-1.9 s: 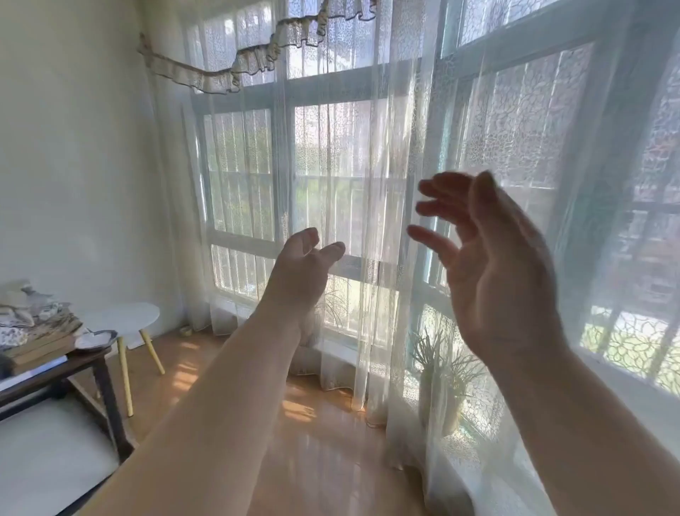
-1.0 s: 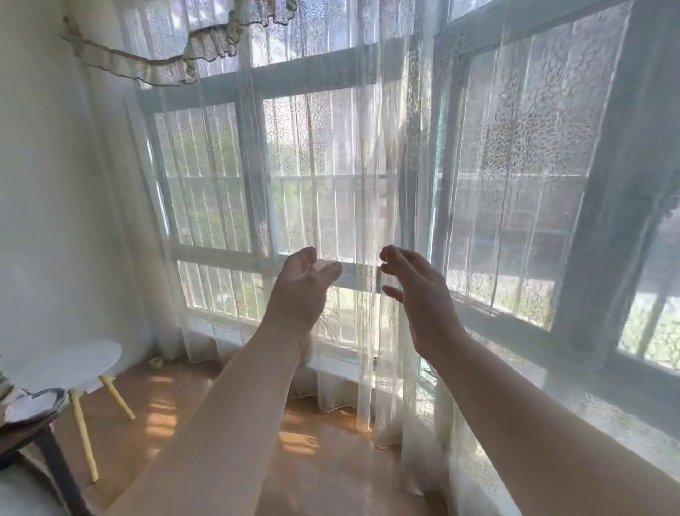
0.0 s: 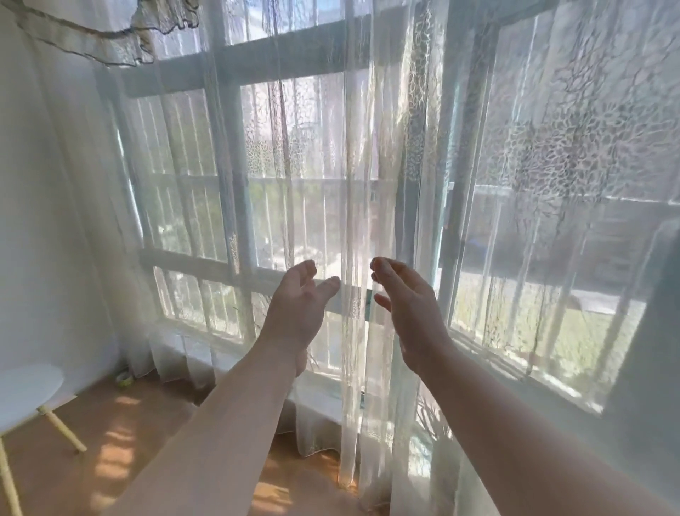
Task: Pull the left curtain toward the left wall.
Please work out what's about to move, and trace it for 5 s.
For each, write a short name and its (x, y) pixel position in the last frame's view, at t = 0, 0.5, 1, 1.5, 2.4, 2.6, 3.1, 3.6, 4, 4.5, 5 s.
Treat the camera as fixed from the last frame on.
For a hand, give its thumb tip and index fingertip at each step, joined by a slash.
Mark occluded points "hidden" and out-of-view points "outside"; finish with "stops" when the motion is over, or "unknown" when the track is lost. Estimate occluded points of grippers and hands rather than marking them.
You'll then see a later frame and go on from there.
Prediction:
white sheer lace curtain: (244, 207) (244, 207) (244, 207) (244, 207) (265, 192) (254, 189) (239, 176) (202, 163) (167, 153) (148, 140) (151, 137)
left hand: (334, 272)/(314, 256) (356, 225)/(336, 215) (341, 217)/(328, 208) (339, 207)/(324, 195) (322, 209)/(295, 182) (308, 193)/(293, 186) (273, 195)/(265, 184) (244, 185)/(242, 187) (215, 180)/(214, 183) (172, 188)/(161, 166) (161, 188)/(159, 161)
right hand: (376, 261)/(370, 260) (389, 209)/(382, 212) (363, 212)/(364, 208) (345, 194)/(360, 189) (315, 187)/(325, 178) (297, 182)/(295, 188) (268, 162)/(283, 141) (247, 148)/(246, 125) (223, 157)/(210, 130) (187, 164)/(170, 143) (165, 145)/(162, 122)

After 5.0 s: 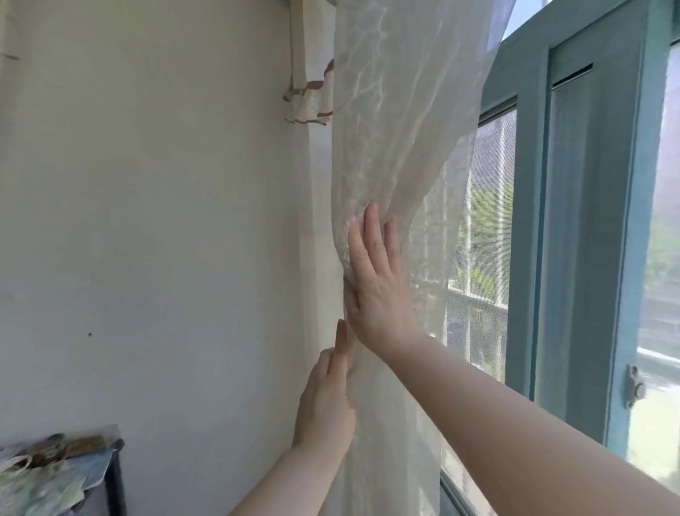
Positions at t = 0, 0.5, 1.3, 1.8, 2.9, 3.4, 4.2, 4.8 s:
white sheer lace curtain: (388, 229) (387, 231) (352, 252) (349, 238) (337, 208) (324, 210) (316, 229) (319, 255)
left hand: (333, 391)/(339, 322) (340, 376)/(364, 312) (318, 310)/(333, 279) (337, 298)/(346, 271) (323, 292)/(338, 264) (310, 275)/(320, 251) (306, 285)/(314, 263) (314, 294)/(320, 280)
right hand: (362, 278)/(359, 217) (379, 262)/(365, 210) (343, 243)/(349, 214) (342, 237)/(351, 209) (338, 226)/(330, 204) (323, 224)/(315, 204) (315, 246)/(311, 230) (323, 256)/(318, 240)

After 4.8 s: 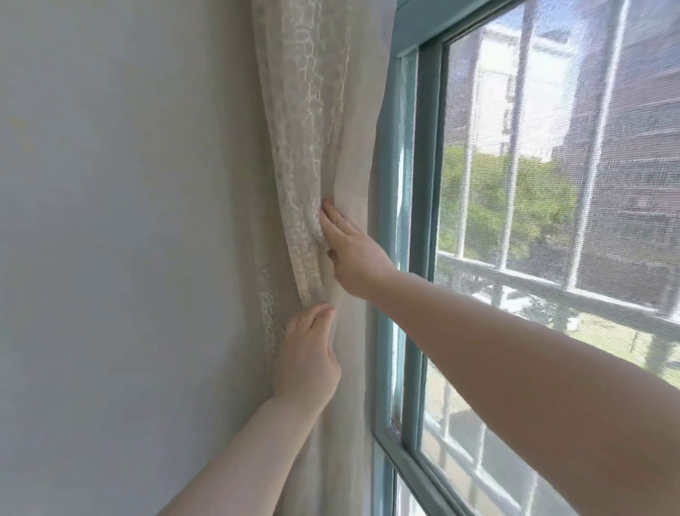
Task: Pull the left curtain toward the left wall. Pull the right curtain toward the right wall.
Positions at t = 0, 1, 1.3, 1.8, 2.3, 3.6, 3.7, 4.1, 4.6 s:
white sheer lace curtain: (319, 239) (392, 332) (440, 357) (440, 357) hidden hidden hidden hidden hidden
left hand: (319, 347)/(330, 308) (544, 455)/(574, 406) outside unknown
right hand: (337, 246)/(321, 203) (620, 358)/(593, 284) outside unknown

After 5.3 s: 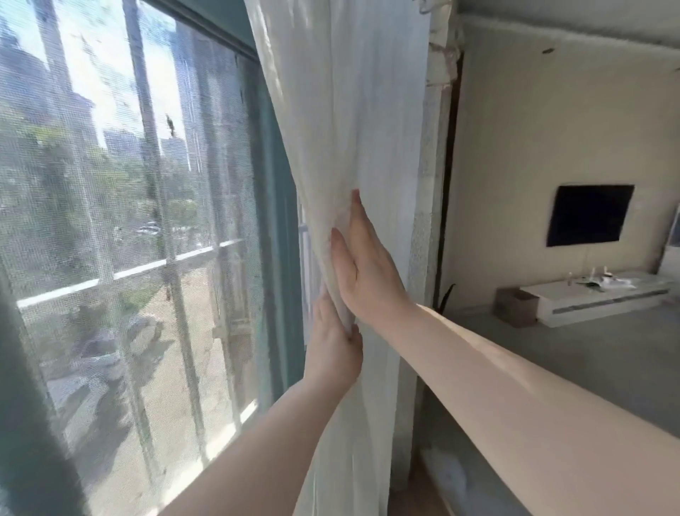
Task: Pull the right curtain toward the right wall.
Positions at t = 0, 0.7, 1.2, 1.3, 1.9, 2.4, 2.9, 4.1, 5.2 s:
white sheer lace curtain: (356, 234) (380, 206) (381, 201) (387, 202) (404, 203) (416, 194) (422, 186) (423, 169) (420, 169)
left hand: (353, 323)/(333, 280) (383, 305)/(382, 244) (388, 287)/(401, 252) (392, 282)/(407, 246) (397, 261)/(413, 228) (395, 249)/(413, 217) (436, 236)/(412, 204) (417, 229)/(430, 200) (413, 219)/(420, 191)
right hand: (331, 228)/(354, 192) (397, 187)/(370, 131) (381, 184)/(379, 154) (363, 192)/(376, 153) (409, 179)/(397, 149) (418, 186)/(409, 161) (420, 181)/(410, 154) (419, 173)/(413, 145) (399, 166)/(404, 139)

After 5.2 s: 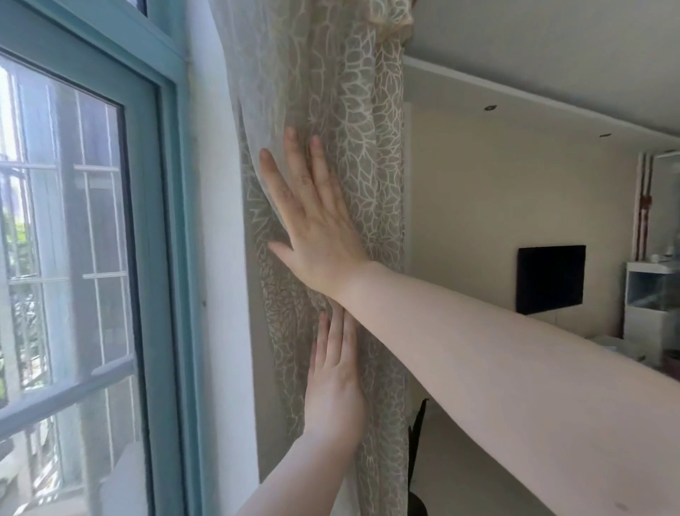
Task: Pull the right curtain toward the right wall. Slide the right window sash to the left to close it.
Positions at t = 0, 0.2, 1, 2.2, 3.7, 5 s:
white sheer lace curtain: (335, 245) (344, 233) (381, 238) (373, 291) (310, 436) (310, 436)
teal-framed sliding window sash: (69, 319) (69, 319) (69, 319) (69, 319) (69, 319) outside
left hand: (332, 383)/(343, 305) (335, 357)/(343, 289) (371, 312)/(375, 272) (357, 410)/(371, 340) unknown
right hand: (278, 237)/(273, 153) (324, 223)/(279, 157) (378, 231)/(366, 198) (377, 282)/(355, 229) outside unknown

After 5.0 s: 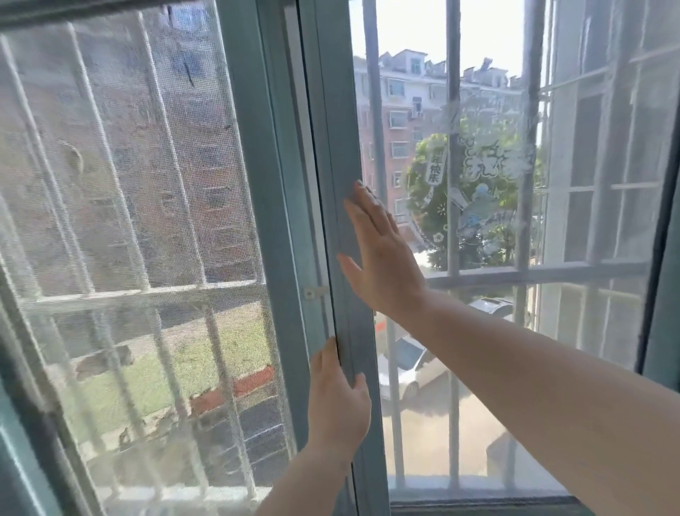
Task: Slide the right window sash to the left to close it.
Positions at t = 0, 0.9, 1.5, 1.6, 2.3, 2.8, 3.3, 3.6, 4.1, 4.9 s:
teal-framed sliding window sash: (499, 234) (486, 231) (513, 231) (525, 231) (575, 230) (627, 228) (651, 232) (659, 235) (671, 241) outside
left hand: (359, 367)/(335, 332) (357, 359)/(343, 343) (397, 342)/(389, 345) (408, 342)/(399, 345) (462, 339)/(461, 340) (514, 333)/(520, 336) (574, 340)/(567, 332) (590, 345)/(579, 327) (609, 349)/(603, 324) (652, 357)/(648, 319)
right hand: (344, 253)/(351, 201) (334, 254)/(348, 186) (381, 249)/(399, 186) (392, 251)/(407, 190) (459, 272)/(464, 275) (524, 259)/(529, 268) (576, 266)/(578, 270) (582, 269)/(587, 270) (588, 265)/(615, 267) (625, 254)/(645, 265)

